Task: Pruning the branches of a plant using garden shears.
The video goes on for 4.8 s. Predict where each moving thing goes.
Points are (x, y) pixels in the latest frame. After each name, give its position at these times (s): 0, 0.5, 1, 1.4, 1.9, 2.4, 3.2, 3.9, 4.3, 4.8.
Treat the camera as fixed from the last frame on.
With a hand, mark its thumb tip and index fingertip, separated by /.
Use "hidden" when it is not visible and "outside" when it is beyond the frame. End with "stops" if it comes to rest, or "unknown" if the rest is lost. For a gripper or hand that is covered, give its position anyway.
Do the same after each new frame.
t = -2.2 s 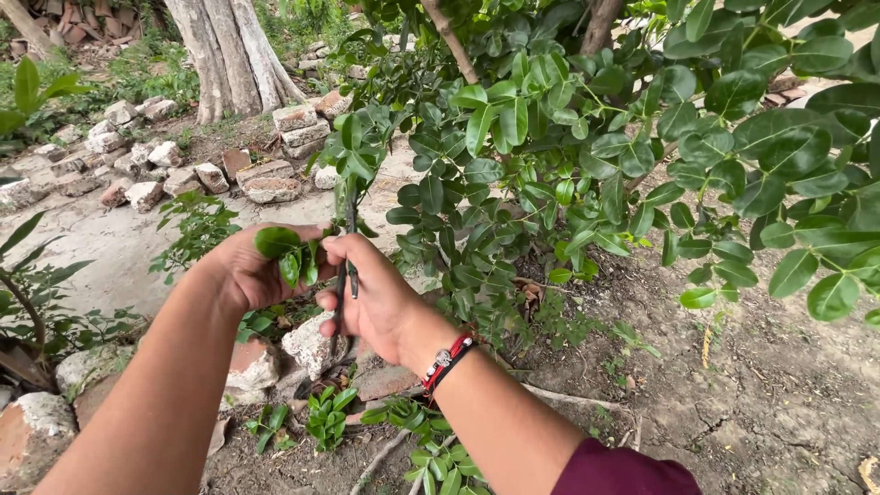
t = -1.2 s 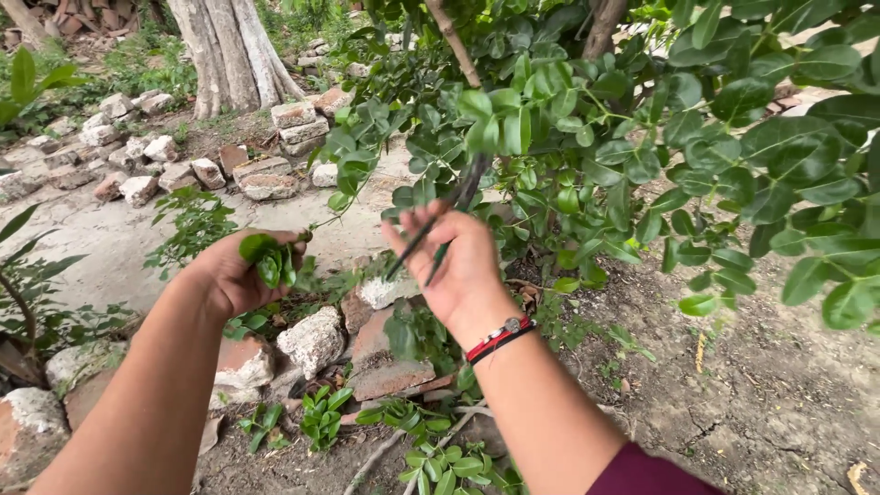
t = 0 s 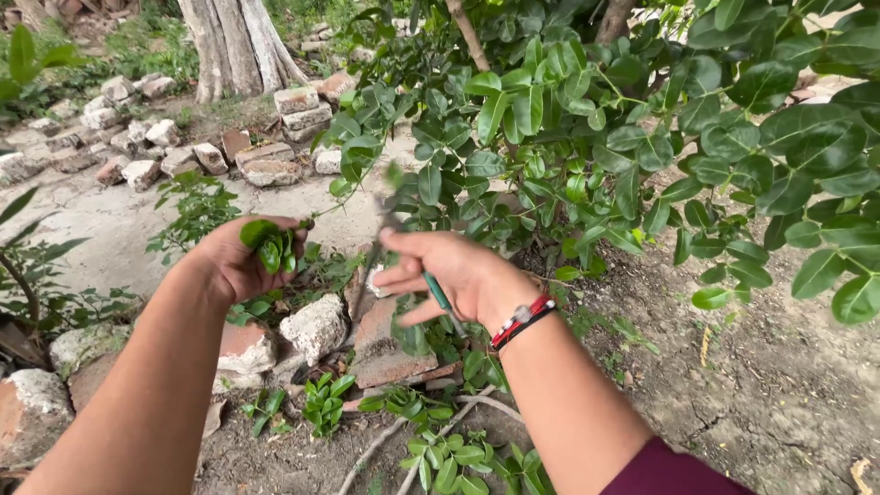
green-handled garden shears: (399, 247) (381, 229) (368, 264) (364, 265) (371, 285) (416, 241) (378, 281) (358, 268) (374, 254) (425, 250)
sprig of bright green leaves: (271, 243) (278, 244) (272, 245) (285, 244) (295, 238) (287, 259) (297, 265) (286, 252) (282, 255) hidden
left hand: (296, 223)/(297, 229) (302, 223)/(304, 227) (299, 222)/(298, 228) (310, 220)/(310, 225) (315, 216)/(324, 223) (306, 233)/(310, 229) (313, 247)/(321, 249) (302, 233)/(308, 236) (295, 236)/(306, 232) (340, 212)/(336, 201)
right hand: (383, 235)/(404, 270) (426, 237)/(412, 250) (386, 289)/(367, 286) (379, 295)/(370, 295) (398, 294)/(380, 295) (456, 253)/(437, 251) (388, 304)/(378, 295) (361, 299)/(365, 292) (365, 289)/(377, 281) (430, 272)/(416, 260)

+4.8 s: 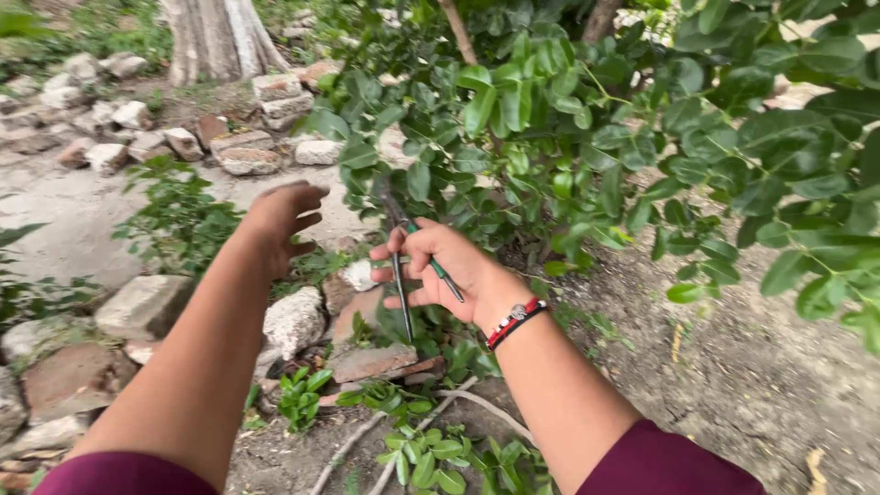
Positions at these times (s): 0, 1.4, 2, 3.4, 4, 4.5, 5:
green-handled garden shears: (407, 237) (431, 214) (420, 186) (415, 192) (412, 181) (433, 255) (482, 235)
small leafy twig tip: hidden (342, 179) (358, 163) (366, 172) (357, 178) (325, 206) hidden
left hand: (319, 196)/(316, 186) (338, 189)/(349, 199) (344, 177)/(359, 181) (360, 181)/(372, 182) (354, 182)/(367, 185) (332, 217)/(339, 226) (435, 239)/(427, 250)
right hand: (412, 259)/(398, 247) (436, 235)/(421, 232) (421, 200)/(398, 201) (418, 204)/(423, 206) (425, 209)/(420, 195) (476, 268)/(458, 271) (533, 273)/(515, 259)

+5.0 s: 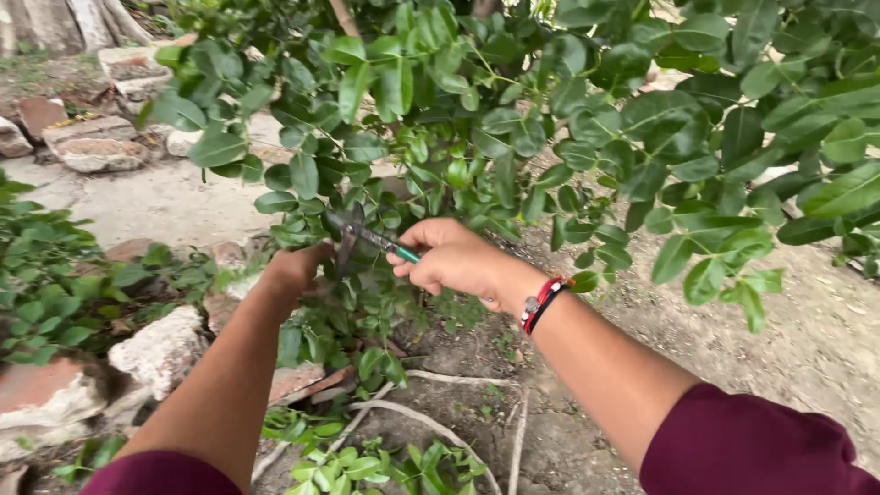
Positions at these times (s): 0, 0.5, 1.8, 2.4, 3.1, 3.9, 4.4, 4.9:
green-handled garden shears: (364, 245) (405, 240) (420, 273) (379, 304) (439, 217) (468, 134) (396, 208) (353, 235)
long leafy branch: (330, 323) (348, 316) (340, 333) (278, 303) (155, 278) (144, 287) (159, 303) (201, 317)
left hand: (326, 246)/(321, 258) (346, 269)/(340, 274) (318, 320)/(318, 312) (244, 286)/(235, 274) (86, 275)/(80, 274) (54, 300)/(66, 288) (89, 326)/(91, 325) (148, 349)/(154, 346)
right hand: (422, 282)/(402, 268) (444, 273)/(415, 251) (446, 294)/(426, 286) (411, 323)/(394, 315) (509, 254)/(472, 248) (538, 157)/(516, 183) (415, 167)/(412, 209) (369, 256)/(348, 239)

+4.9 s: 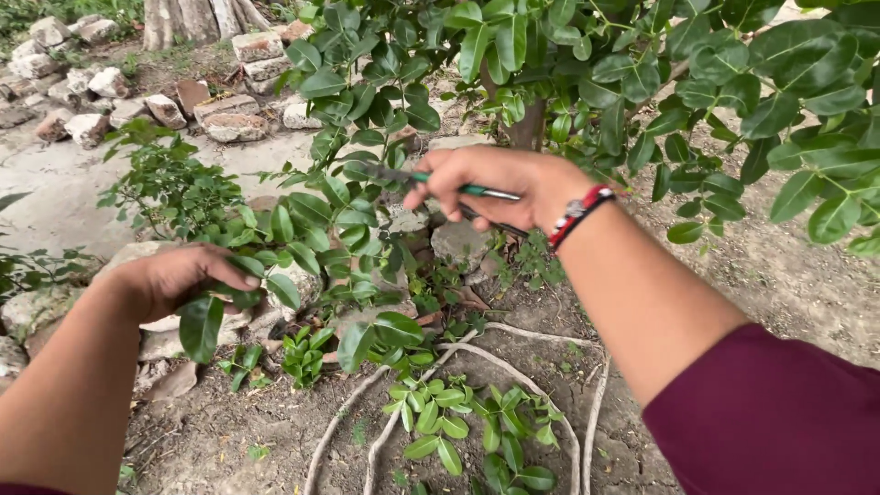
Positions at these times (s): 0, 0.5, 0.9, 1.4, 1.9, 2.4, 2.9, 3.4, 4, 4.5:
green-handled garden shears: (429, 184) (425, 189) (393, 223) (396, 222) (379, 223) (395, 230) (407, 225) (491, 66) (566, 19) (499, 174)
long leafy branch: (296, 254) (306, 257) (303, 257) (323, 254) (352, 263) (375, 259) (373, 257) (350, 222) (266, 196) (356, 163)
left hand: (254, 282)/(258, 282) (266, 289)/(269, 291) (273, 281)/(278, 288) (278, 256)/(282, 262) (389, 133)/(372, 141) (407, 155)/(405, 167) (406, 145)/(409, 151) (387, 173)/(379, 179) (354, 175)/(326, 164) (357, 154)/(351, 158)
right hand: (442, 204)/(424, 189) (428, 199)/(443, 196) (382, 224)/(398, 230) (374, 223)/(391, 239) (377, 253)/(383, 256) (393, 267)/(398, 257) (417, 264)/(417, 256) (544, 123)/(504, 105) (626, 48)/(609, 72) (493, 183)/(461, 163)

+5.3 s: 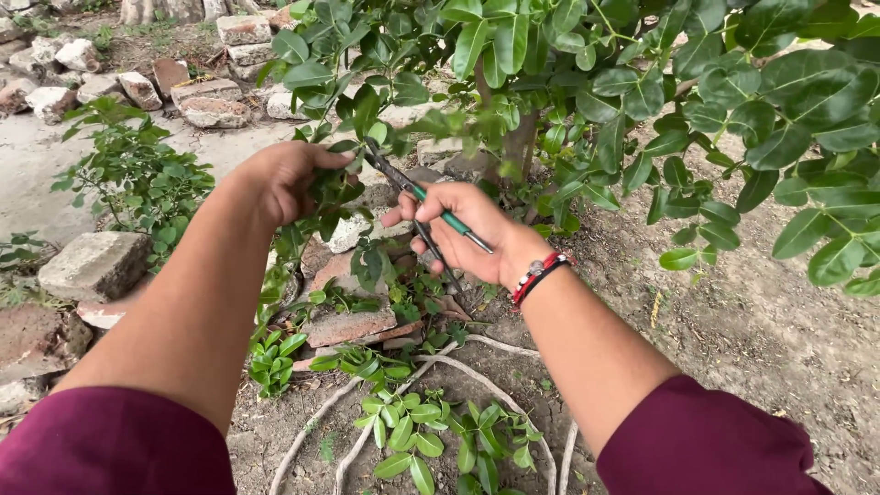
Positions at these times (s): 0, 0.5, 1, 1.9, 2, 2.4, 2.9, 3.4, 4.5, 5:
green-handled garden shears: (417, 203) (426, 196) (410, 196) (419, 189) (417, 188) (426, 188) (419, 190) (424, 204) (428, 198) (437, 184)
long leafy branch: (344, 179) (348, 184) (352, 190) (346, 181) (352, 186) (359, 183) (365, 182) (372, 186) (377, 200) (384, 197)
left hand: (347, 157)/(348, 161) (346, 167)/(354, 160) (351, 179)/(360, 165) (353, 161)/(355, 169) (355, 164)/(361, 169) (361, 160)/(365, 166) (366, 157)/(369, 166) (384, 154)/(380, 168) (400, 159)/(398, 167) (407, 166)/(405, 167)
right hand: (422, 211)/(416, 218) (425, 208)/(422, 208) (399, 195)/(395, 201) (442, 253)/(431, 216) (433, 250)/(422, 208) (438, 248)/(434, 210) (433, 227)/(436, 176) (435, 236)/(450, 185) (421, 239)/(452, 201) (448, 224)/(467, 183)

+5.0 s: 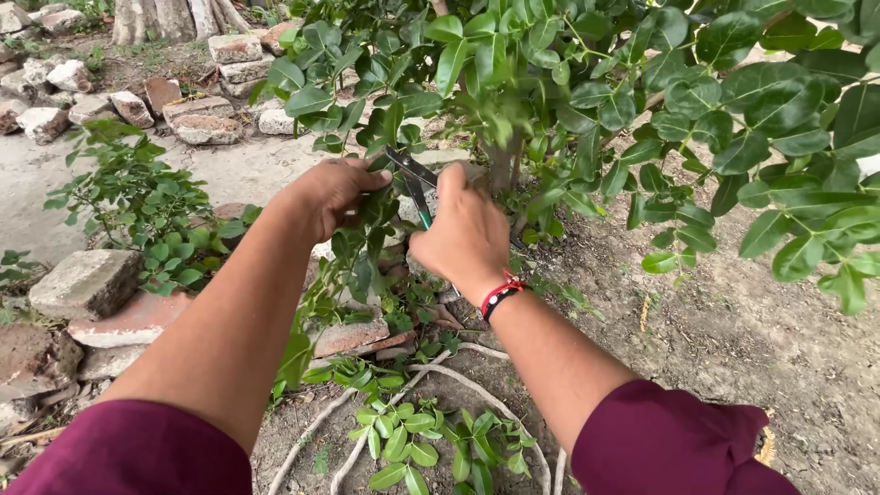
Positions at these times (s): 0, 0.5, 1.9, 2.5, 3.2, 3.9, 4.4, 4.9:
green-handled garden shears: (421, 193) (465, 217) (446, 212) (447, 190) (452, 199) (456, 200) (406, 142) (441, 141)
long leafy branch: (369, 206) (355, 234) hidden hidden hidden hidden hidden hidden
left hand: (392, 176)/(390, 177) (385, 184)/(378, 186) (399, 256)/(358, 245) (397, 206)/(397, 205) (413, 223)/(414, 216) (365, 211)/(363, 213) (318, 183)/(321, 184) (324, 185)/(336, 182)
right hand: (432, 231)/(450, 191) (491, 197)/(486, 189) (456, 239)/(442, 215) (467, 234)/(455, 221) (467, 238)/(460, 233) (475, 249)/(461, 232) (461, 158)/(428, 176) (484, 154)/(458, 168)

